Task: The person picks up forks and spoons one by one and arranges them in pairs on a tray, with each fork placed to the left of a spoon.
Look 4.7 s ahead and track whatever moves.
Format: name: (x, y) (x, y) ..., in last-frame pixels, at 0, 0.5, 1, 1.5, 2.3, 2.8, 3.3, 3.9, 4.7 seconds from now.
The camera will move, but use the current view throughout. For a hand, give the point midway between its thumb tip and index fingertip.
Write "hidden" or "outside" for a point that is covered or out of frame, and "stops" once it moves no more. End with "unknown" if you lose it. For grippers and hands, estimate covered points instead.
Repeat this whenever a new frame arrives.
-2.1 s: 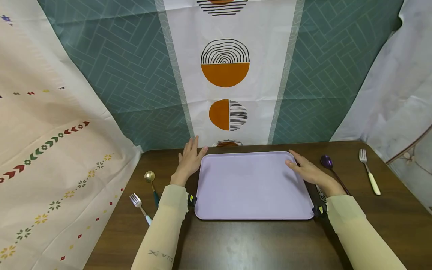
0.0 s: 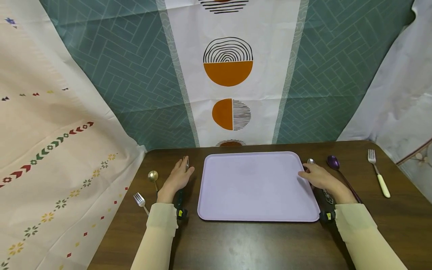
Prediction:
fork with teal patterned handle: (184, 180) (184, 180) (184, 180) (184, 180) (184, 179) (184, 179) (184, 176) (192, 173) (203, 173)
left hand: (187, 162) (183, 170) (182, 178) (179, 181) (180, 181) (181, 180) (181, 177) (190, 173) (201, 173)

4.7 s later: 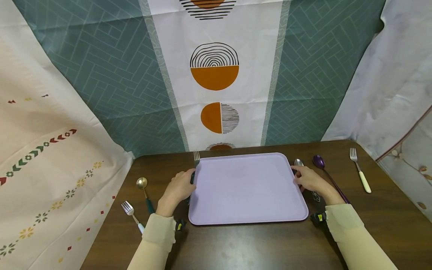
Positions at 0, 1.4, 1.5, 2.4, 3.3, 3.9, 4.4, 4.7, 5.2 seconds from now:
fork with teal patterned handle: (193, 178) (203, 187) stops
left hand: (191, 177) (201, 190) (201, 191) (202, 192) (202, 192) (202, 191) (201, 185) (199, 181) (196, 180)

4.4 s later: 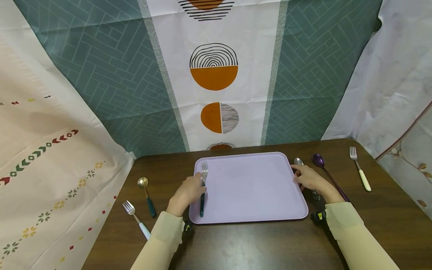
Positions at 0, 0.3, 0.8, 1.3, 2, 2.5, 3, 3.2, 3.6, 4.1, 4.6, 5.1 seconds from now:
left hand: (201, 185) (199, 180) (196, 179) (190, 178) (178, 180) (168, 182) (163, 182) (161, 183) (157, 183) (150, 187) (147, 190) (146, 192)

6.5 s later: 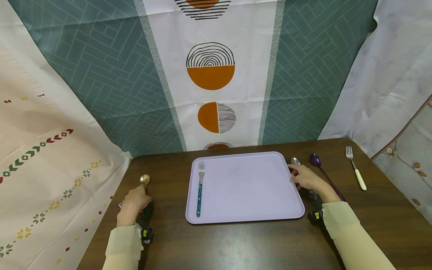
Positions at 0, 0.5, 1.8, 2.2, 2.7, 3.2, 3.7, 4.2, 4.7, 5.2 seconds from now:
gold spoon with dark green handle: (146, 196) (153, 187) (170, 181) (176, 179) (181, 179) (185, 180) (189, 182) (195, 184) (202, 184) (207, 185)
left hand: (144, 193) (153, 184) (168, 180) (175, 177) (179, 177) (185, 178) (189, 180) (195, 182) (202, 183) (206, 184)

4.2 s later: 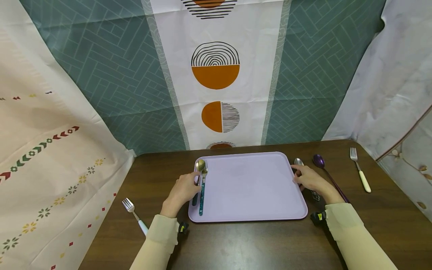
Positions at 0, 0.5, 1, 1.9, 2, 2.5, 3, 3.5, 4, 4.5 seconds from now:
gold spoon with dark green handle: (198, 182) (204, 183) (210, 184) (212, 188) stops
left hand: (198, 181) (205, 181) (209, 183) (208, 193) (209, 193) (210, 195) (210, 195) (210, 192) (211, 188) (206, 180)

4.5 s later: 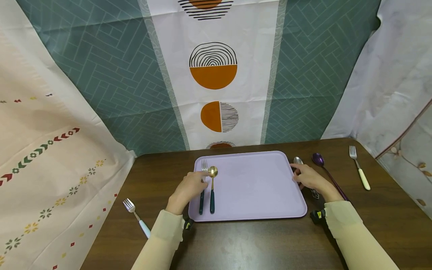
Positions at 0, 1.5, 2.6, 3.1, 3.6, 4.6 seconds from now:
fork with pale blue handle: (138, 218) (138, 218) (138, 218) (138, 220) (136, 210) (140, 205)
left hand: (206, 180) (146, 177) unknown

